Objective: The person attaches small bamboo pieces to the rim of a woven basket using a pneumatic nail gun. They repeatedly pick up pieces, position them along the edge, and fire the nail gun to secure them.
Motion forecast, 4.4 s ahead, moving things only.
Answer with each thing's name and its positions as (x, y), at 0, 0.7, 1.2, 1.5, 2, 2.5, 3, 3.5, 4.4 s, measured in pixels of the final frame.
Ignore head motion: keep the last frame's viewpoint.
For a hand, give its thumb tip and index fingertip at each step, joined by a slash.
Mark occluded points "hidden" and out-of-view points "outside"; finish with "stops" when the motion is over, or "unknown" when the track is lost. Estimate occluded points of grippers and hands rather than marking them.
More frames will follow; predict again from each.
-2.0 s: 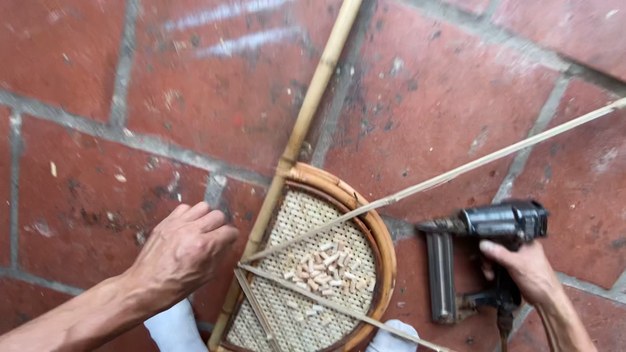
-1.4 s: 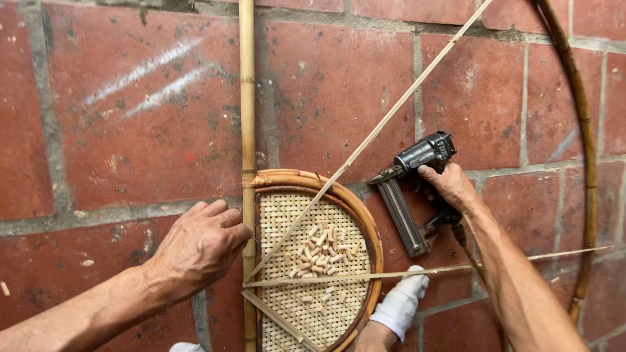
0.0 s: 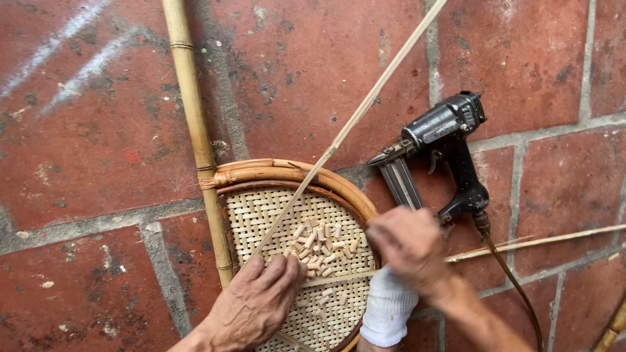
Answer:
black pneumatic nail gun: (440, 147) (440, 147) (440, 147) (440, 147) (440, 147) (440, 147) (440, 147) (440, 147) (330, 69)
small bamboo piece: hidden (332, 296) hidden hidden hidden (217, 164) (218, 169) (219, 174) (229, 174)
left hand: (286, 295)/(302, 262) (329, 307)/(325, 288) (301, 271)/(299, 277) (212, 177)/(217, 175) (200, 165)/(211, 169) (193, 148)/(200, 150) (205, 163)/(212, 158) (208, 172)/(216, 167) (212, 171)/(224, 170)
right hand: (371, 227)/(376, 229) (342, 296)/(341, 287) (321, 273)/(313, 262) (323, 273)/(315, 264) (278, 184)/(271, 180) (226, 162)/(232, 161) (227, 163)/(235, 159) (401, 109)/(400, 98) (356, 99)/(347, 78)

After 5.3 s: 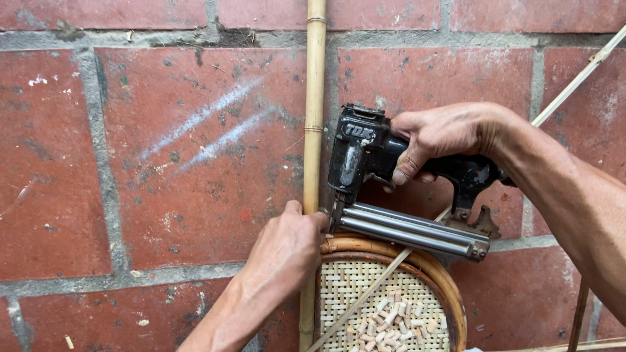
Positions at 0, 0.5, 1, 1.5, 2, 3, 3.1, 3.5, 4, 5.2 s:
black pneumatic nail gun: (391, 171) (396, 173) (397, 172) (422, 171) (567, 228) (544, 209) stops
small bamboo piece: (328, 236) (329, 235) (328, 234) (318, 226) stops
small bamboo piece: hidden hidden hidden hidden hidden (342, 235) (350, 230) (337, 222) stops
left hand: (310, 232)/(320, 224) (314, 233)/(320, 227) (313, 229)/(313, 229) (318, 233)/(321, 232) (355, 319)/(357, 315) (337, 240)/(324, 248) (334, 224)/(321, 236) (328, 218)/(313, 224) (311, 212)/(314, 221) (325, 219)/(316, 224)
right hand: (391, 181)/(389, 163) (393, 185)/(389, 168) (393, 188)/(392, 168) (444, 188)/(438, 158) (576, 242)/(550, 222) unknown

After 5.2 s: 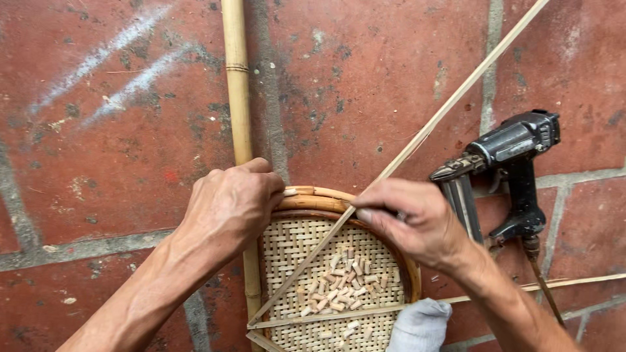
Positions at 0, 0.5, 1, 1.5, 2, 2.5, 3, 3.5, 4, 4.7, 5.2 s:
black pneumatic nail gun: (504, 166) (504, 166) (504, 166) (504, 166) (504, 166) (504, 166) (504, 166) (513, 178) (357, 118) (339, 118) (339, 120)
left hand: (278, 192)/(270, 197) (320, 295)/(312, 300) (258, 199)/(269, 186) (266, 197)/(273, 190) (261, 189)/(274, 184) (280, 193)/(276, 189) (282, 199)/(279, 195) stops
right hand: (360, 216)/(354, 211) (364, 267)/(367, 263) (295, 193)/(297, 184) (290, 187)/(288, 184) (292, 191)/(291, 187) (294, 178)/(287, 168) (552, 164)/(551, 157) (518, 189)/(513, 173) (372, 121)/(382, 100) (335, 129)/(345, 111) (333, 129)/(344, 112)

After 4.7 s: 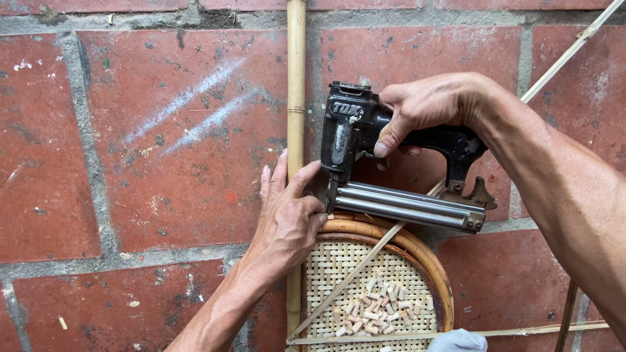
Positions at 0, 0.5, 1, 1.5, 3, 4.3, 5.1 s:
black pneumatic nail gun: (383, 149) (383, 151) (386, 150) (422, 146) (537, 217) stops
small bamboo piece: hidden hidden hidden hidden (381, 305) (341, 219) (344, 215)
left hand: (323, 216)/(320, 217) (325, 220)/(323, 217) (324, 219)/(325, 215) (317, 218)/(320, 212) (376, 308)/(374, 302) (320, 216)/(328, 213) (328, 210)/(327, 216)
right hand: (376, 158)/(381, 143) (374, 157)/(381, 144) (377, 160)/(383, 145) (430, 162)/(428, 137) (389, 307)/(383, 302) (348, 220)/(342, 214) (564, 200)/(568, 193)

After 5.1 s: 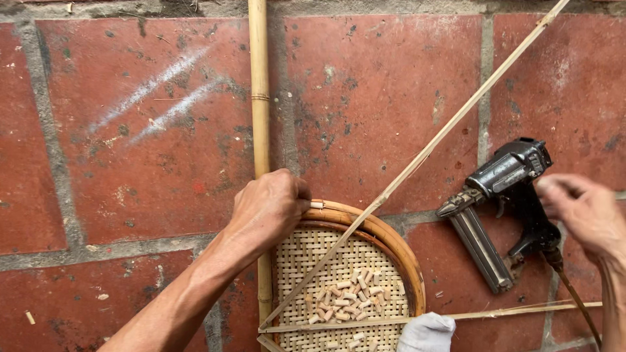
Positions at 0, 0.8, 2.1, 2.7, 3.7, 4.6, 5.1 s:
black pneumatic nail gun: (505, 194) (382, 147) (536, 182) (539, 190) stops
left hand: (303, 201)/(303, 208) (299, 201)/(314, 198) (278, 229)/(279, 219) (327, 276)/(331, 274) (292, 207)/(291, 200) (317, 198)/(321, 197) (309, 193)/(321, 198)
right hand: (537, 185)/(542, 178) (387, 160)/(392, 137) (544, 197)/(516, 176) (499, 214)/(503, 209) (397, 286)/(394, 269) (334, 203)/(335, 195) (340, 201)/(337, 198)

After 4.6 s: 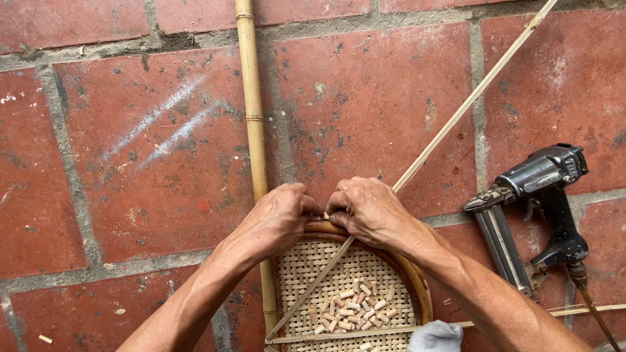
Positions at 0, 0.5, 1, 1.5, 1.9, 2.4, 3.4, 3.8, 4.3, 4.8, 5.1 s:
black pneumatic nail gun: (533, 198) (533, 198) (533, 198) (533, 198) (528, 201) (410, 153) (381, 159) (381, 159) (382, 158) (506, 169) (531, 198)
left hand: (313, 214)/(319, 211) (306, 209)/(319, 212) (311, 212)/(319, 212) (321, 209)/(316, 209) (323, 208)/(317, 209) (327, 209)/(323, 209) (320, 208)/(322, 207) (320, 209)/(323, 205) (321, 208)/(322, 206) (323, 214)/(326, 208) (326, 213)/(325, 207)
right hand: (331, 216)/(331, 209) (337, 214)/(335, 211) (340, 214)/(338, 212) (473, 144)/(470, 133) (537, 211)/(539, 197) (405, 151)/(409, 144) (368, 155)/(377, 150) (368, 156)/(380, 145) (367, 156)/(378, 142) (515, 177)/(494, 165) (535, 199)/(553, 193)

